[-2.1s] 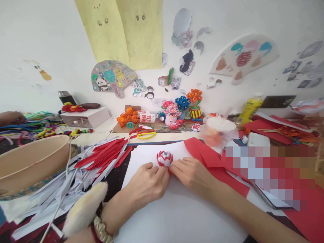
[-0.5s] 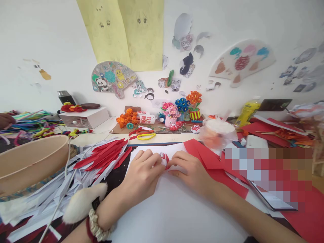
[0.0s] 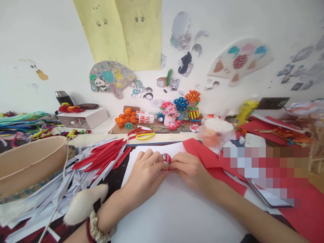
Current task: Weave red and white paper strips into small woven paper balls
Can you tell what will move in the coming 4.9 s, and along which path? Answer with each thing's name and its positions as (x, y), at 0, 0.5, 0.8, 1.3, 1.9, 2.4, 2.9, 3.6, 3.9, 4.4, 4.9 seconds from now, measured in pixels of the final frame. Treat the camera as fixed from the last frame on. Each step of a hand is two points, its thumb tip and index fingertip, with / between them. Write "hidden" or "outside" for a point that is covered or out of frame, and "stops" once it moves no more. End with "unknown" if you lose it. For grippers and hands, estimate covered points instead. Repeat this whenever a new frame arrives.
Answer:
red and white woven paper ball: (165, 161) (166, 159) (168, 159) (171, 161) (171, 161) (169, 165) (169, 160) (173, 171) (172, 169) (171, 167) (179, 160)
left hand: (166, 170)/(168, 172) (167, 163)/(169, 165) (163, 156)/(164, 164) (165, 159)/(163, 162) (161, 157)/(162, 163) (169, 158)/(163, 168) (165, 156)/(161, 166) (172, 160)/(170, 169) (170, 156)/(169, 167) (166, 155)/(166, 164) (181, 171)/(175, 157)
right hand: (173, 165)/(169, 172) (170, 165)/(171, 166) (170, 167)/(167, 146) (167, 169)/(164, 154) (165, 167)/(164, 158) (168, 176)/(161, 162) (169, 174)/(164, 152) (166, 159)/(170, 168) (168, 155)/(171, 168) (170, 153)/(167, 166) (178, 147)/(169, 135)

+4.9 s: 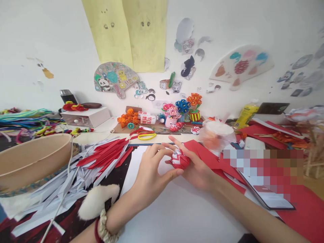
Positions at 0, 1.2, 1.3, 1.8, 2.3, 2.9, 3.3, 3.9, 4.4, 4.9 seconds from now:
red and white woven paper ball: (180, 160) (169, 150) (169, 152) (172, 157) (172, 151) (170, 155) (170, 156) (170, 150) (170, 154) (169, 153)
left hand: (183, 170)/(177, 157) (169, 164)/(167, 143) (170, 163)/(167, 144) (171, 168)/(171, 151) (172, 166)/(169, 144) (174, 168)/(163, 149) (173, 167)/(171, 149) (172, 166)/(166, 143) (172, 168)/(169, 145) (173, 166)/(167, 146)
right hand: (180, 147)/(171, 136) (176, 157)/(169, 139) (174, 165)/(168, 141) (174, 167)/(168, 149) (175, 158)/(174, 137) (172, 167)/(168, 146) (173, 164)/(169, 147) (178, 155)/(176, 140) (175, 162)/(170, 143) (173, 163)/(168, 143)

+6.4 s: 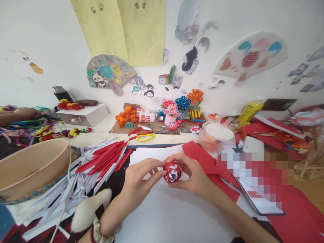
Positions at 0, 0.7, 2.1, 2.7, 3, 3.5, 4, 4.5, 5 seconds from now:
red and white woven paper ball: (173, 172) (173, 174) (171, 172) (171, 172) (172, 168) (172, 168) (171, 164) (174, 167) (171, 163)
left hand: (164, 172)/(166, 166) (164, 174)/(169, 167) (161, 169)/(164, 168) (162, 169)/(165, 167) (163, 171)/(165, 160) (164, 171)/(164, 158) (167, 173)/(165, 157) (165, 176)/(171, 162) (166, 173)/(168, 158)
right hand: (168, 186)/(167, 164) (169, 187)/(167, 165) (168, 182)/(165, 167) (169, 178)/(166, 162) (170, 179)/(168, 159) (176, 181)/(168, 150) (175, 180)/(169, 150) (173, 179)/(174, 158) (173, 174)/(170, 153)

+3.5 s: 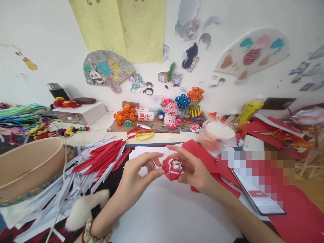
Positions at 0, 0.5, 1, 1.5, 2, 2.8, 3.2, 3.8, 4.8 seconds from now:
left hand: (164, 171)/(163, 157) (167, 173)/(165, 157) (165, 176)/(171, 161) (166, 173)/(168, 158) (172, 178)/(169, 156) (161, 160)/(166, 160) (162, 158)/(167, 158) (164, 162)/(169, 159) (166, 164)/(171, 160)
right hand: (176, 181)/(168, 149) (175, 180)/(169, 149) (173, 179)/(175, 158) (173, 174)/(170, 152) (175, 171)/(170, 157) (171, 177)/(170, 154) (170, 182)/(170, 150) (169, 182)/(170, 155) (170, 179)/(170, 159)

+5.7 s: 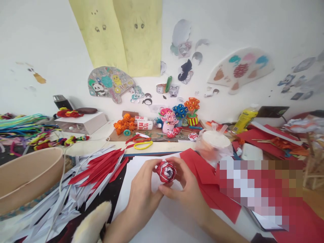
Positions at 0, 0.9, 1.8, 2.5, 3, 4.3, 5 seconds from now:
red and white woven paper ball: (167, 171) (161, 166) (164, 155) (164, 158) (165, 155) (164, 156) (164, 153)
left hand: (162, 181)/(163, 164) (164, 174)/(161, 157) (161, 157)/(162, 157) (160, 161)/(160, 164) (163, 165)/(165, 164) (159, 161)/(160, 163) (159, 162)/(162, 160)
right hand: (160, 188)/(166, 161) (175, 158)/(162, 154) (169, 150)/(162, 149) (167, 152)/(160, 152) (170, 150)/(163, 152) (167, 154)/(163, 143) (164, 159)/(165, 141)

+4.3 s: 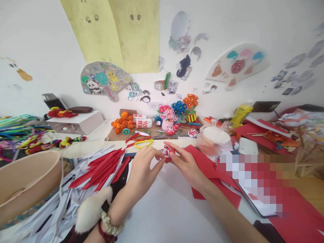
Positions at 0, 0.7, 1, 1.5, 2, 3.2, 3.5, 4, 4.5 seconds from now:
left hand: (163, 159)/(163, 161) (163, 160)/(166, 159) (162, 158)/(164, 156) (162, 159)/(167, 154) (162, 156)/(163, 156) (162, 157)/(161, 158) stops
right hand: (171, 152)/(165, 141) (169, 157)/(167, 139) (170, 154)/(167, 138) (172, 153)/(169, 137) (168, 159)/(167, 140) (168, 161)/(167, 141) (168, 160)/(166, 142) (167, 161)/(164, 144) (168, 163)/(164, 144)

